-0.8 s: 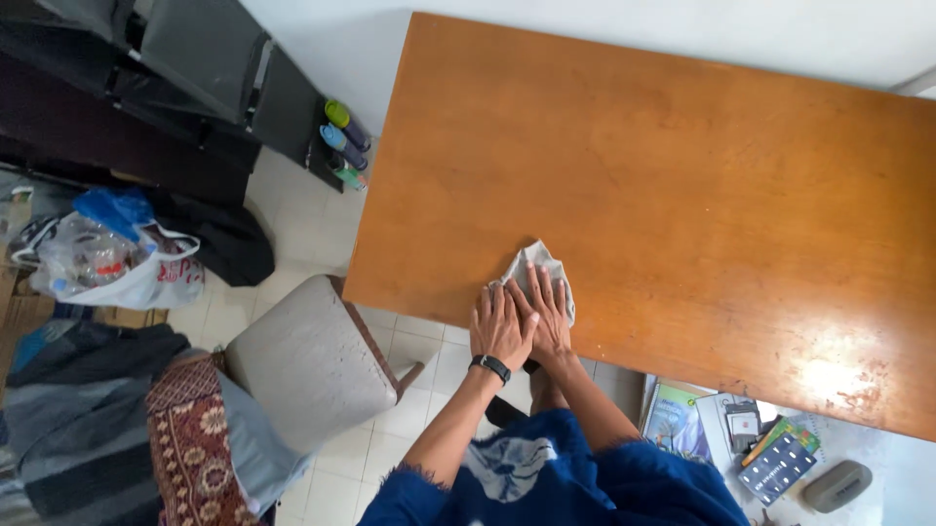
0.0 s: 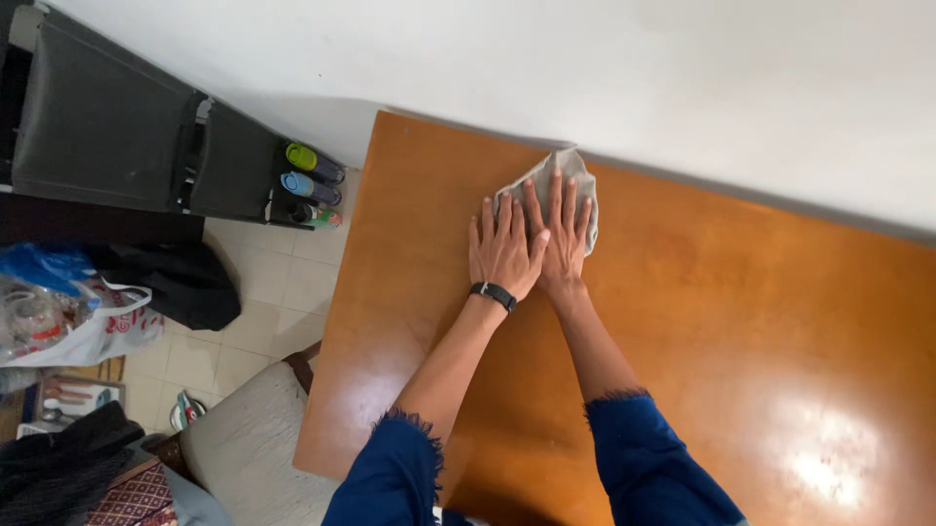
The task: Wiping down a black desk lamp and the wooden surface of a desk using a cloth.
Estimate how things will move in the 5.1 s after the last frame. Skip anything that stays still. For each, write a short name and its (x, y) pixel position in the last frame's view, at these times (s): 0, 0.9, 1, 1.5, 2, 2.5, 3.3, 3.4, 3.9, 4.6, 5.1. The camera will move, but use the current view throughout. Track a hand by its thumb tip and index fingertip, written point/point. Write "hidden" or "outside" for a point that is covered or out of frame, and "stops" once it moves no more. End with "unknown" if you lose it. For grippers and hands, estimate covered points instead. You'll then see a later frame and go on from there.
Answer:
light grey cloth: (553, 202) (494, 348) (482, 391) (432, 437) (479, 248) (454, 154) (385, 440) (374, 458) (375, 381) (444, 156) (399, 308)
left hand: (545, 233)/(514, 202) (482, 390)/(457, 351) (468, 438)/(447, 395) (426, 490)/(399, 444) (470, 285)/(441, 255) (454, 187)/(419, 168) (384, 485)/(357, 456) (378, 505)/(350, 475) (359, 421)/(338, 398) (425, 188)/(401, 168) (362, 329)/(361, 317)
right hand: (516, 222)/(530, 179) (462, 367)/(474, 329) (451, 412)/(462, 373) (402, 472)/(410, 432) (444, 283)/(450, 239) (429, 183)/(421, 142) (366, 484)/(359, 441) (355, 505)/(347, 464) (354, 408)/(347, 388) (410, 176)/(420, 143) (364, 341)/(368, 317)

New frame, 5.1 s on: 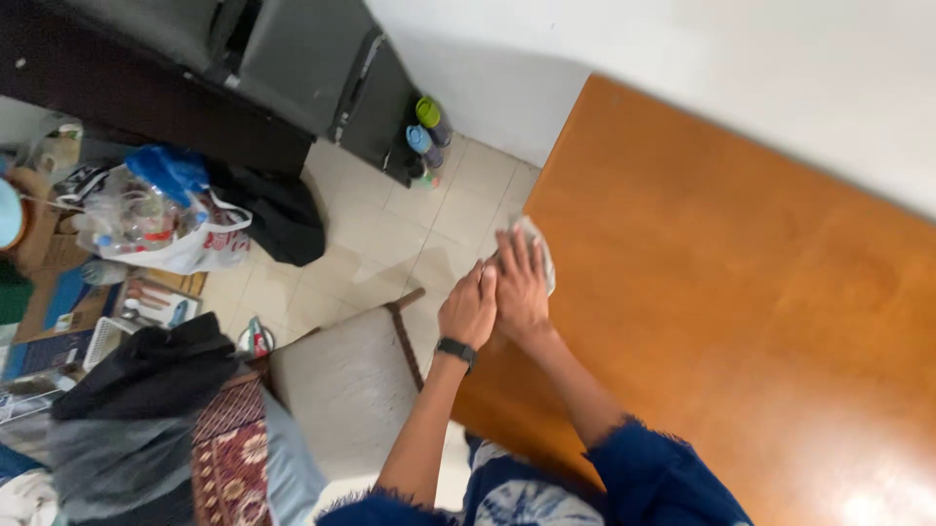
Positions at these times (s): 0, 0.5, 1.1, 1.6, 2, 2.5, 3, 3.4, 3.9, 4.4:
light grey cloth: (525, 256) (457, 367) (575, 416) outside outside outside outside outside (782, 446) (672, 495)
left hand: (491, 272)/(479, 260) (437, 384)/(423, 359) (538, 457)/(547, 424) outside outside outside outside outside (715, 478)/(723, 438) (635, 486)/(651, 460)
right hand: (485, 284)/(489, 261) (438, 398)/(425, 368) (555, 440)/(553, 414) outside outside outside outside outside (744, 434)/(790, 430) (644, 517)/(668, 497)

